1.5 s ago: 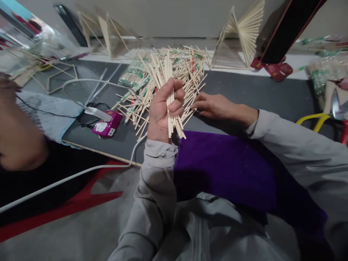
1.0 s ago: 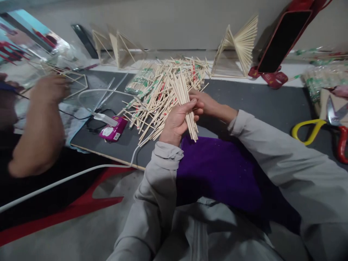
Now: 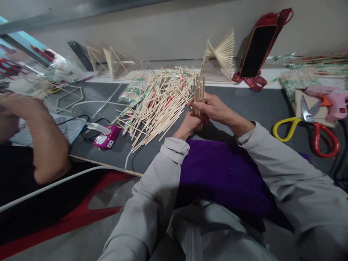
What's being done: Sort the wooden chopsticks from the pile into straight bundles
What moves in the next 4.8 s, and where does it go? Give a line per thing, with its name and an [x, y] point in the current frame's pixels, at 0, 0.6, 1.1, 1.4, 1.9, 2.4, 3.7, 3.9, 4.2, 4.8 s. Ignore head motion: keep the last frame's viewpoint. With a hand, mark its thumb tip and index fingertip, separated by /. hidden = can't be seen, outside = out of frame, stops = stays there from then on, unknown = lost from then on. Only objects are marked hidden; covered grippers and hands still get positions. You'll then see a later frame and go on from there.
bundle of wooden chopsticks: [198, 103] [201, 108] [200, 111] [200, 112] [196, 108] stops
left hand: [212, 114]/[206, 116] [214, 114]/[210, 119] [211, 115]/[211, 117] [210, 119]/[209, 117] [211, 117]/[207, 114] [207, 110]/[204, 114] [202, 110]/[205, 116] [202, 111]/[206, 116] stops
right hand: [192, 105]/[191, 105] [202, 106]/[204, 109] unknown

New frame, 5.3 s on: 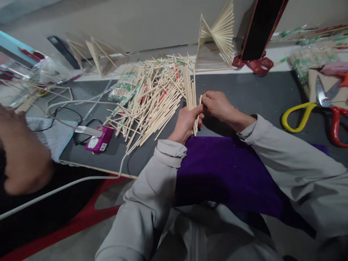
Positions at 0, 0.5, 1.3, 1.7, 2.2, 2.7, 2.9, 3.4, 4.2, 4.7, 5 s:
bundle of wooden chopsticks: [191, 102] [189, 101] [188, 101] [189, 102] [190, 102] [187, 102] [188, 102] [188, 103] [168, 93] [171, 101] [168, 97]
left hand: [202, 106]/[202, 110] [199, 103]/[203, 108] [198, 102]/[202, 108] [200, 104]/[203, 110] [201, 104]/[204, 110] [198, 103]/[202, 109] [197, 103]/[201, 108] [198, 103]/[202, 108] [184, 98]/[182, 102] [182, 97]/[180, 102] [181, 96]/[177, 103]
right hand: [203, 99]/[207, 105] [201, 100]/[203, 104] [204, 93]/[205, 99] [202, 99]/[204, 102] [205, 100]/[205, 102] [207, 96]/[206, 98] [208, 98]/[204, 96] [202, 97]/[203, 100] [207, 98]/[209, 100] [200, 102]/[202, 103] [192, 103]/[196, 108]

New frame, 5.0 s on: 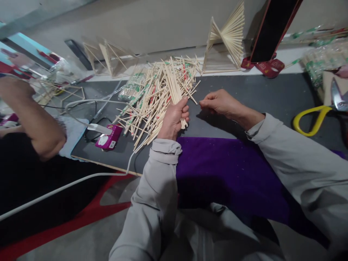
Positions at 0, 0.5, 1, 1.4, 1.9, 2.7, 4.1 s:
bundle of wooden chopsticks: [176, 97] [190, 95] [192, 93] [193, 91] [193, 99] [180, 102] [193, 115]
left hand: [189, 97]/[184, 103] [204, 104]/[203, 103] [206, 104]/[204, 103] [207, 104]/[205, 103] [198, 113]/[195, 109] [189, 113]/[185, 109] [188, 123]/[190, 118]
right hand: [200, 104]/[204, 109] [208, 100]/[207, 102] [214, 100]/[220, 108] unknown

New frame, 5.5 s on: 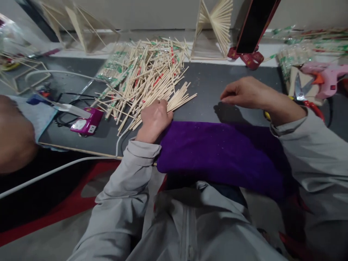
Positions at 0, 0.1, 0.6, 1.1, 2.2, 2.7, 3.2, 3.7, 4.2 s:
left hand: [171, 112]/[166, 107] [170, 112]/[164, 108] [210, 126]/[206, 116] [214, 127]/[210, 124] [212, 126]/[208, 122] [212, 130]/[208, 127] [226, 121]/[227, 118] [207, 136]/[206, 137] [233, 139]/[230, 139]
right hand: [223, 101]/[220, 102] [226, 108]/[223, 109] [225, 103]/[225, 103] [240, 99]/[235, 99] [286, 94]/[281, 93] [237, 86]/[234, 87] [198, 140]/[193, 140] [213, 75]/[208, 79] [186, 101]/[184, 103]

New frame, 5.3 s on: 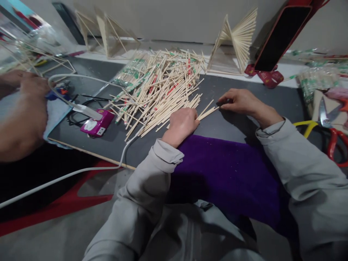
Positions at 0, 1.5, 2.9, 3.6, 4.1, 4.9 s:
single wooden chopstick: [204, 116] [196, 103] [190, 93] [208, 115] [207, 118] [208, 112]
left hand: [196, 121]/[195, 121] [197, 98]/[195, 103] [197, 93]/[197, 94] [211, 117]/[215, 117] [213, 113]/[208, 117] [214, 109]/[213, 113]
right hand: [223, 107]/[218, 104] [197, 107]/[203, 112] [206, 110]/[209, 113] [212, 92]/[212, 97] [211, 96]/[212, 100] [217, 96]/[219, 98]

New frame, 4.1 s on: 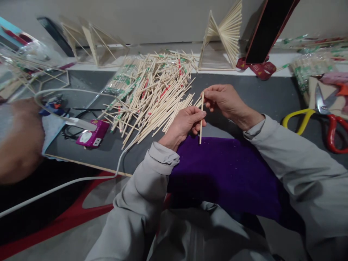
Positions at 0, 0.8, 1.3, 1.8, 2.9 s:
single wooden chopstick: [202, 117] [202, 112] [188, 113] hidden hidden
smartphone in red case: [268, 28] [268, 28] [268, 28] [268, 28] [278, 50]
left hand: [207, 112]/[202, 117] [207, 108]/[206, 112] [180, 108]/[175, 100] [190, 106]/[187, 99] [201, 115]/[201, 116]
right hand: [204, 95]/[205, 98] [209, 94]/[211, 96] [314, 59]/[317, 63] [292, 47]/[312, 32] [264, 66]/[279, 60]

